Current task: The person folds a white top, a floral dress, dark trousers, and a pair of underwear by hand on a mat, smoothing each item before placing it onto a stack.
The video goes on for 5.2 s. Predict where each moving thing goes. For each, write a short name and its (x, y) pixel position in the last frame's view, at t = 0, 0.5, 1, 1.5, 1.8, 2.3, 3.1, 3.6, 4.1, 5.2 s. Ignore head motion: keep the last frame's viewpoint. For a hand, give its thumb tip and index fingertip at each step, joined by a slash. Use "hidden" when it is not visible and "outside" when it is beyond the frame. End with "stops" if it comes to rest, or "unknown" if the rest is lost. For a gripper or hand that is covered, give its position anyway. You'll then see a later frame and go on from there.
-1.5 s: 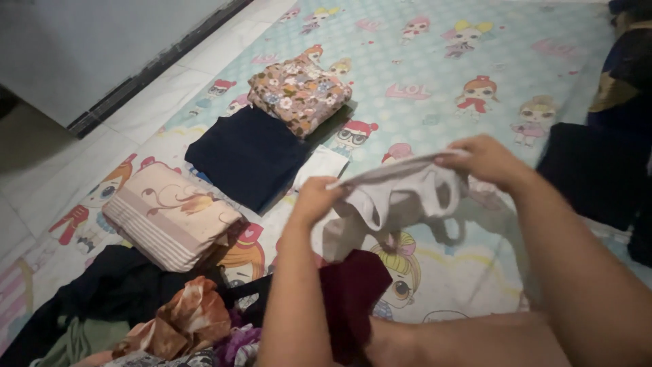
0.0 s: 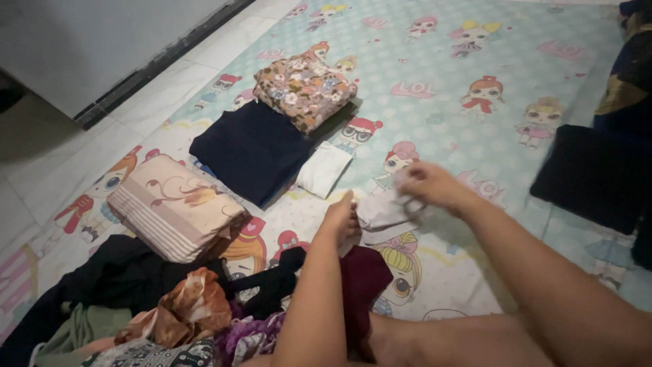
white top: (381, 212) (375, 223) (326, 164) (327, 162) (319, 169) stops
black short trousers: (110, 275) (110, 275) (110, 275) (110, 275) (110, 275) (100, 289) (410, 228) (419, 217) (410, 230) (398, 245)
folded black garment: (593, 178) (593, 178) (593, 178) (593, 178) (593, 178) (593, 178) (593, 178) (593, 178) (593, 178) (546, 67)
left hand: (351, 194)/(360, 206) (369, 201)/(363, 201) (298, 167)/(297, 166) (338, 177)/(322, 154) (289, 175)/(264, 153) (157, 223)/(157, 228) (351, 192)/(358, 202) (428, 215)/(462, 231) (374, 214)/(381, 197) (329, 176)/(324, 172)
right hand: (401, 188)/(404, 187) (391, 203)/(391, 181) (408, 192)/(412, 172) (406, 197)/(411, 176) (402, 201)/(408, 177) (395, 206)/(403, 178) (447, 205)/(440, 197) (573, 119)/(523, 119) (485, 163)/(450, 177) (550, 52)/(540, 47)

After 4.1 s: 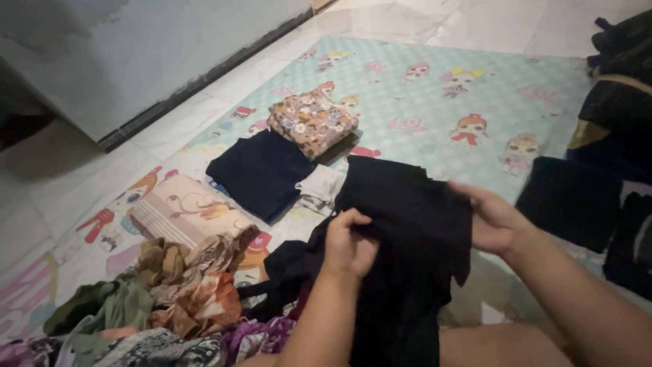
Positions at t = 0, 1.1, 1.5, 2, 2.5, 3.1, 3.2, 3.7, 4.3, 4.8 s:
black short trousers: (397, 240) (389, 260) stops
folded black garment: (570, 201) (513, 102) (504, 136) (565, 162) (543, 176) (484, 138) (469, 192) (467, 201) (461, 191) (545, 195)
folded black garment: hidden (538, 185) (538, 185) (478, 183) (465, 197) (465, 197) hidden hidden hidden hidden
left hand: (364, 218)/(370, 204) (326, 189)/(321, 187) (379, 193)/(381, 190) (381, 213)/(386, 214) (369, 202)/(375, 201) (356, 201)/(363, 200) (357, 203)/(364, 202) (360, 201)/(368, 200) (361, 203)/(374, 206) (360, 202)/(376, 207)
right hand: (457, 176)/(429, 189) (515, 90)/(507, 85) (526, 98)/(532, 101) (493, 190)/(494, 159) (565, 173)/(564, 165) (502, 163)/(494, 155) (458, 227)/(440, 210) (459, 196)/(471, 175) (481, 187)/(473, 181) (589, 198)/(580, 196)

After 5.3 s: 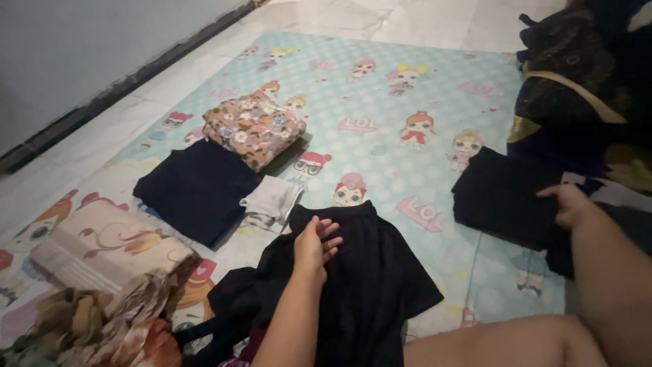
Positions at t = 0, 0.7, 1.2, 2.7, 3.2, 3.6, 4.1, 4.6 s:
black short trousers: (359, 277) (350, 271) (370, 303) (384, 285) (383, 284) (387, 304) (378, 296) (417, 254)
folded black garment: (506, 196) (513, 209) stops
left hand: (316, 219)/(331, 221) (317, 224)/(319, 226) (345, 293)/(348, 242) (377, 245)/(376, 243) (349, 230)/(361, 233) (372, 263)/(373, 240) (383, 240)/(372, 203) (493, 327)/(498, 264)
right hand: (536, 193)/(532, 191) (374, 251)/(406, 221) (406, 250)/(397, 255) (404, 228)/(382, 215) (396, 257)/(367, 242) (414, 239)/(394, 236) (380, 250)/(364, 246) (427, 181)/(412, 171)

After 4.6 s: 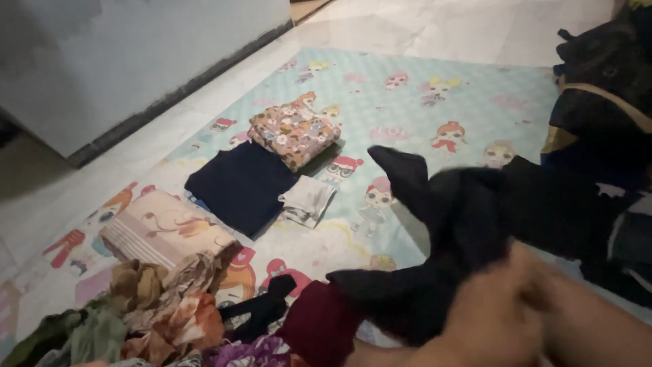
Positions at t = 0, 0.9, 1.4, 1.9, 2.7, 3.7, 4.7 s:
black short trousers: (443, 245) (418, 252) (417, 252) (428, 266) (397, 247) (370, 209) (430, 228)
left hand: (517, 300)/(523, 243) (361, 188)/(391, 197) (388, 191)/(407, 200) (404, 217)/(398, 223) (530, 297)/(528, 273) (405, 197)/(389, 214) (382, 168)/(351, 134)
right hand: (456, 173)/(442, 164) (432, 212)/(437, 214) (437, 213)/(435, 211) (436, 209)/(417, 217) (400, 249)/(388, 236) (404, 252)/(406, 236) (435, 183)/(425, 155)

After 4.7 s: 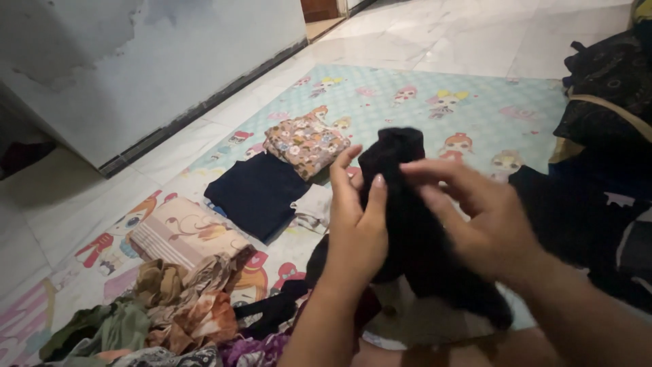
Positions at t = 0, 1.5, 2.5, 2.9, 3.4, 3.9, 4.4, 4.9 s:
black short trousers: (413, 224) (404, 242) (381, 241) (383, 211) (243, 156) (259, 191) stops
left hand: (383, 179)/(356, 148) (346, 264)/(329, 266) (368, 248)/(376, 251) (183, 181)/(205, 178) (133, 265)/(140, 256) (156, 223)/(167, 219) (219, 232)/(226, 230) (231, 268)/(215, 268)
right hand: (432, 192)/(422, 167) (456, 238)/(455, 230) (382, 295)/(377, 239) (405, 181)/(394, 194) (294, 155)/(277, 152) (302, 246)/(303, 247) (326, 319)/(326, 306) (345, 281)/(346, 271)

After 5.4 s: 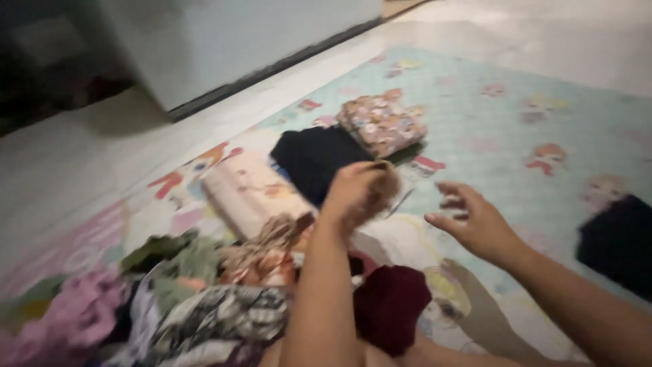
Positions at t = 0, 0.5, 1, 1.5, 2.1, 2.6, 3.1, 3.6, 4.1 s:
tan underwear: (375, 194) (451, 261) (461, 240) (451, 201) (474, 271) (474, 226) (471, 258) (452, 240) (460, 234)
left hand: (374, 173)/(378, 173) (458, 176)/(460, 195) (410, 158)/(424, 191) (379, 137)/(429, 162) (446, 259)/(419, 262) (400, 204)/(376, 203) (390, 259)/(382, 251) (430, 274)/(428, 235) (417, 237)/(414, 229)
right hand: (430, 218)/(437, 192) (481, 212)/(488, 174) (505, 192)/(482, 216) (590, 143)/(563, 158) (520, 243)/(533, 253) (570, 180)/(566, 173) (555, 261)/(562, 264) (478, 288)/(458, 239) (500, 234)/(491, 230)

